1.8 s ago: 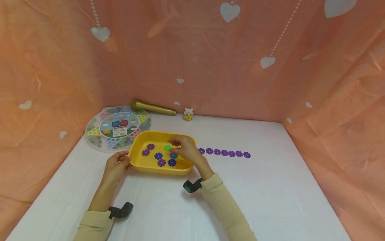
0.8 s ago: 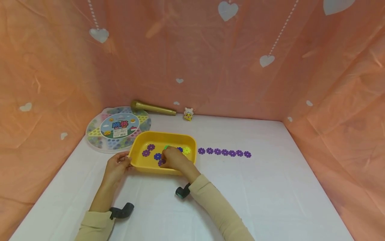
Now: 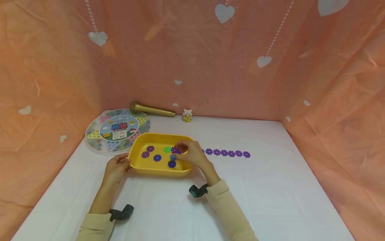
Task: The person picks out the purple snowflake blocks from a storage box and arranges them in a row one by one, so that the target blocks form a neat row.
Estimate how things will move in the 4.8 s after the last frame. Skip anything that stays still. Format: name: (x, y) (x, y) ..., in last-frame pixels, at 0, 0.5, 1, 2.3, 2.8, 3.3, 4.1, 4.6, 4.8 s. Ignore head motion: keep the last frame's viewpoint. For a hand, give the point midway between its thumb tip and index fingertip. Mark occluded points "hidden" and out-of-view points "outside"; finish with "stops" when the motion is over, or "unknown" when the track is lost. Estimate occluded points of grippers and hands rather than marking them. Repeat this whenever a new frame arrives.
purple snowflake block: (176, 151) (215, 147) (251, 152) (254, 154) stops
right hand: (172, 151) (213, 148) (249, 153) (252, 148) (202, 130) (155, 136) (138, 150) (139, 154) (140, 157)

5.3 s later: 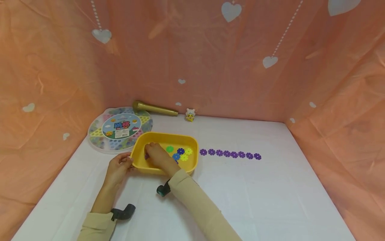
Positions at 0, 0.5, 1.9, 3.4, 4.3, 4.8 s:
purple snowflake block: (147, 155) (147, 156) (245, 146) (267, 156) stops
right hand: (144, 155) (144, 158) (240, 146) (265, 156) (206, 124) (174, 131)

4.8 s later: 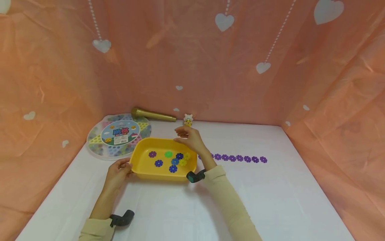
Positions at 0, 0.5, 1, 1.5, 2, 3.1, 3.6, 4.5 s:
purple snowflake block: (152, 154) (152, 154) (152, 154) (152, 155) (153, 156) (191, 139) (238, 143) (271, 158)
right hand: (172, 135) (153, 145) (148, 151) (148, 157) (148, 161) (186, 140) (234, 142) (269, 158)

